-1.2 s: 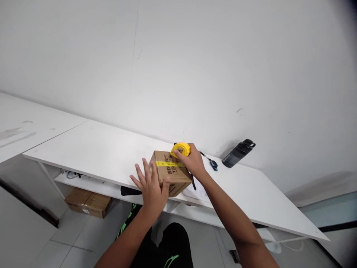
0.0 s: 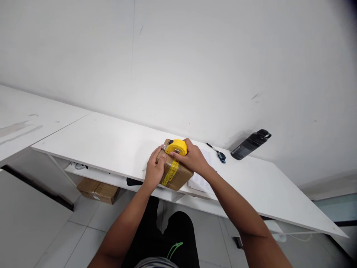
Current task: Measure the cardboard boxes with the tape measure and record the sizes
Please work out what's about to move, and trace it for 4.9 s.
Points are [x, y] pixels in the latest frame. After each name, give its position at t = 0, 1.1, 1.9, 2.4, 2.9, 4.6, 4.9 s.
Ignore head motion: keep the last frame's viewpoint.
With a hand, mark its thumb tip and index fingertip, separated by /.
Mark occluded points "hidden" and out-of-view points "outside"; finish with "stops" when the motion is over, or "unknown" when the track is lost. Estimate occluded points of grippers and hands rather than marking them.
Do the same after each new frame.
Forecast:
small cardboard box with yellow tape: [175, 170] [175, 164] [174, 170] [162, 181] [159, 170] [163, 156] [163, 156]
yellow tape measure: [177, 147] [209, 163] [174, 142] [181, 152] [159, 145] [154, 146] [193, 204]
right hand: [172, 153]/[181, 149] [203, 167]/[209, 163] [169, 147]/[176, 142] [180, 149]/[179, 148] [155, 148]/[160, 144] [151, 154]/[154, 144] [226, 218]/[189, 189]

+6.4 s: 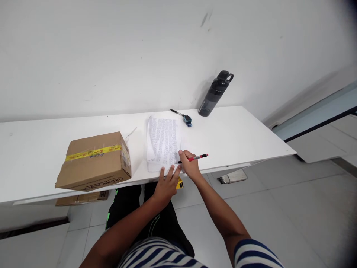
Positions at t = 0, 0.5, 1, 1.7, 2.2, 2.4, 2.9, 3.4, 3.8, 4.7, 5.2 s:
red pen: [193, 159] [190, 157] [189, 157] [190, 157] [191, 157] [191, 158] [192, 158] [192, 158] [191, 157] [186, 161] [185, 176]
left hand: [174, 183]/[180, 175] [174, 180]/[180, 174] [174, 181]/[180, 174] [174, 183]/[181, 175] [174, 183]/[181, 175] [174, 183]/[181, 175] [175, 184]/[181, 175] [175, 183]/[181, 175] [175, 187]/[181, 177] [175, 191]/[178, 181] [174, 193]/[176, 178]
right hand: [180, 150]/[187, 160] [176, 153]/[185, 161] [177, 152]/[184, 161] [178, 152]/[186, 161] [179, 151]/[187, 161] [178, 153]/[187, 161] [180, 152]/[188, 161] [179, 153]/[188, 161] [178, 152]/[187, 161] [175, 149]/[173, 149] [180, 168]/[178, 161]

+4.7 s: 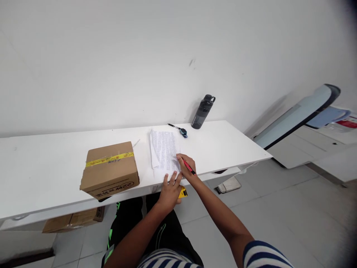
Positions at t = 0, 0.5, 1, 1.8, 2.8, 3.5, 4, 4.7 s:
yellow tape measure: [182, 193] [181, 188] [174, 175] [183, 161] [163, 156] [103, 182] [141, 169] [142, 157]
red pen: [188, 166] [188, 180] [188, 177] [171, 187] [169, 166] [168, 168] stops
stack of written paper sheets: [165, 154] [166, 156] [167, 152] [161, 192] [164, 193] [158, 202] stops
left hand: [179, 198]/[182, 187] [181, 196]/[181, 182] [176, 180]/[171, 175] [186, 163]/[180, 163] [165, 157]/[162, 157] [80, 218]/[66, 183] [38, 167]/[32, 182] [93, 159]/[98, 162]
right hand: [178, 156]/[176, 156] [183, 173]/[181, 168] [182, 167]/[180, 165] [171, 165]/[168, 164] [172, 157]/[167, 150] [106, 202]/[116, 161] [142, 175]/[141, 155] [139, 166]/[136, 154]

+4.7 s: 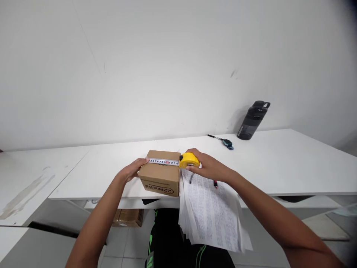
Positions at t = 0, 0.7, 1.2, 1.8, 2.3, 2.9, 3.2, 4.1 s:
small cardboard box with yellow tape: [161, 173] [161, 174] [161, 170] [161, 170] [162, 172] [134, 178] [128, 187] [135, 176]
yellow tape measure: [190, 161] [195, 162] [162, 193] [165, 185] [192, 173] [140, 157] [119, 162] [154, 151]
left hand: [150, 158]/[151, 162] [142, 152]/[138, 159] [170, 149]/[165, 154] [167, 147]/[165, 153] [186, 182]/[181, 157] [115, 182]/[117, 167] [105, 165]/[113, 170] [118, 167]/[116, 176]
right hand: [188, 167]/[184, 157] [195, 171]/[194, 157] [150, 198]/[154, 182] [155, 189]/[156, 176] [185, 177]/[198, 164] [141, 163]/[135, 147] [121, 168]/[113, 151] [156, 156]/[148, 147]

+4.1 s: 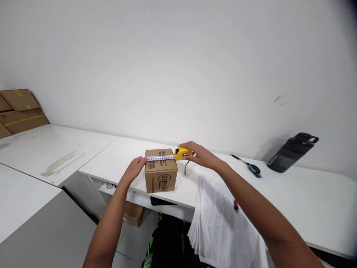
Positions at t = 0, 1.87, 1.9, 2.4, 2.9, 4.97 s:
small cardboard box with yellow tape: [161, 170] hidden hidden hidden [160, 164] [160, 162]
yellow tape measure: [183, 153] hidden hidden hidden [176, 148] [163, 201]
red pen: [236, 206] [250, 205] [249, 205] [239, 204] [236, 188] [200, 225]
stack of written paper sheets: [226, 223] [232, 227] [231, 228] [231, 230] [230, 219] [209, 181]
right hand: [185, 157]/[178, 147] [245, 196]/[236, 193] [246, 197]/[237, 194] [245, 198]/[234, 194] [236, 180]/[231, 178] [176, 224]/[182, 197]

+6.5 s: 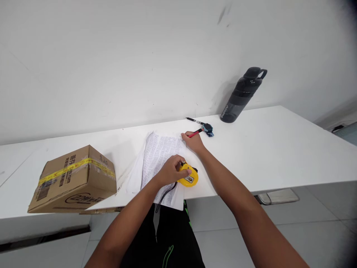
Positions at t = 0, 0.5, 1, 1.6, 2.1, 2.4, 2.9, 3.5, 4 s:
red pen: [194, 134] [194, 134] [195, 134] [196, 135] [197, 134] [196, 136] [183, 139] [180, 141] hidden
left hand: [189, 171]/[185, 166] [189, 172]/[185, 166] [190, 172]/[186, 166] [191, 172]/[186, 166] [192, 172]/[186, 166] [194, 179]/[190, 171] [195, 179]/[191, 172] [195, 179]/[189, 173] [180, 188]/[176, 165]
right hand: [182, 135]/[187, 140] [183, 135]/[188, 140] [184, 135]/[190, 141] [185, 135]/[192, 140] [186, 133]/[191, 139] [190, 130]/[191, 130] [191, 135]/[188, 130] [188, 137]/[182, 133] [189, 142]/[183, 137]

